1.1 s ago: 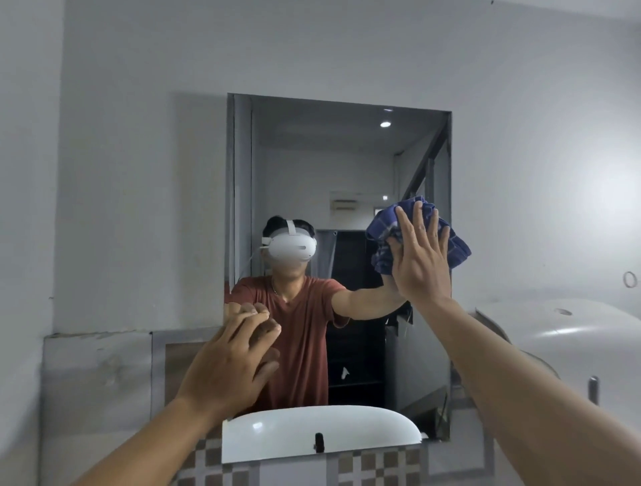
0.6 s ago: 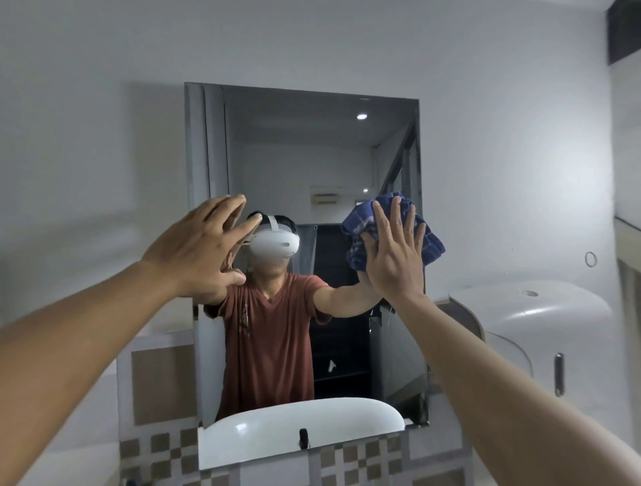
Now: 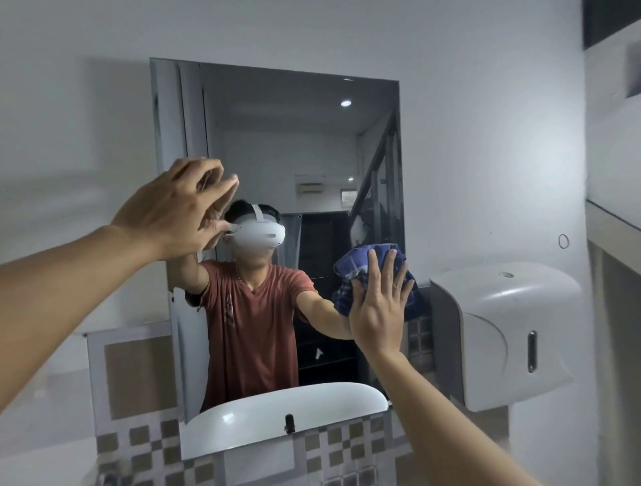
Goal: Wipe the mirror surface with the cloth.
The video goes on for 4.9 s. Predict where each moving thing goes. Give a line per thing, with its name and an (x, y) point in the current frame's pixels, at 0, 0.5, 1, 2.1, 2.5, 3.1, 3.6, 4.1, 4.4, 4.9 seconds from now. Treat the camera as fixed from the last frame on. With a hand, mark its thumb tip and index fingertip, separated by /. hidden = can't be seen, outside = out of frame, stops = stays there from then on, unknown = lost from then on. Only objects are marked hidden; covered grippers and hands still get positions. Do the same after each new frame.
blue plaid cloth: (379, 281) (356, 296) (240, 282) (323, 306) (370, 317) (374, 384) (289, 364) (219, 411) (259, 413) (340, 393)
left hand: (225, 232)/(227, 177) (223, 219)/(234, 166) (216, 211)/(232, 170) (227, 286)/(229, 238) (237, 305)/(236, 250) (225, 302)/(225, 252) (220, 297)/(223, 250) stops
right hand: (363, 277)/(376, 252) (336, 286)/(359, 265) (204, 291)/(213, 252) (297, 325)/(293, 289) (347, 321)/(358, 290) (355, 386)/(376, 355) (259, 380)/(267, 340) (208, 446)/(180, 420) (255, 448)/(222, 431) (334, 422)/(307, 385)

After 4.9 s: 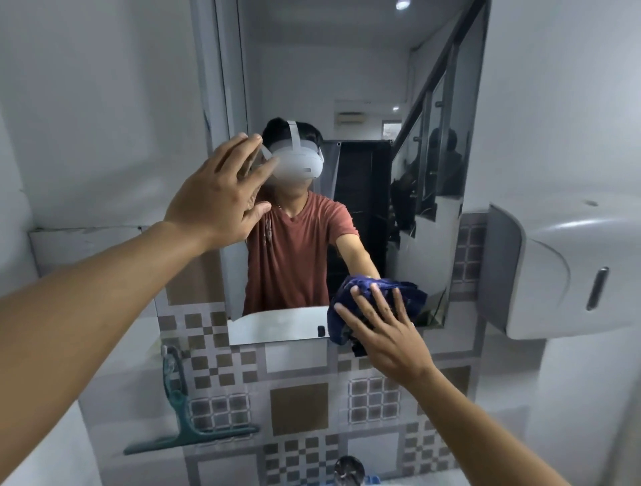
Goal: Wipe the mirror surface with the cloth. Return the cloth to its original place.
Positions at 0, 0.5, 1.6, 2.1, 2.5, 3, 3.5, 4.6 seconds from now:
blue plaid cloth: (375, 309) (407, 313) (242, 352) (259, 355) (234, 339) (121, 308) (82, 258) (91, 279)
left hand: (264, 203)/(268, 153) (263, 204)/(265, 153) (262, 205)/(260, 159) (223, 272)/(243, 255) (221, 287)/(211, 300) (112, 249)/(102, 256) (48, 206)/(45, 213) (69, 259)/(83, 236)
right hand: (366, 334)/(343, 298) (394, 302)/(429, 288) (235, 386)/(208, 362) (260, 344)/(258, 315) (271, 297)/(240, 278) (187, 268)/(169, 242) (130, 225)/(109, 214) (103, 265)/(86, 229)

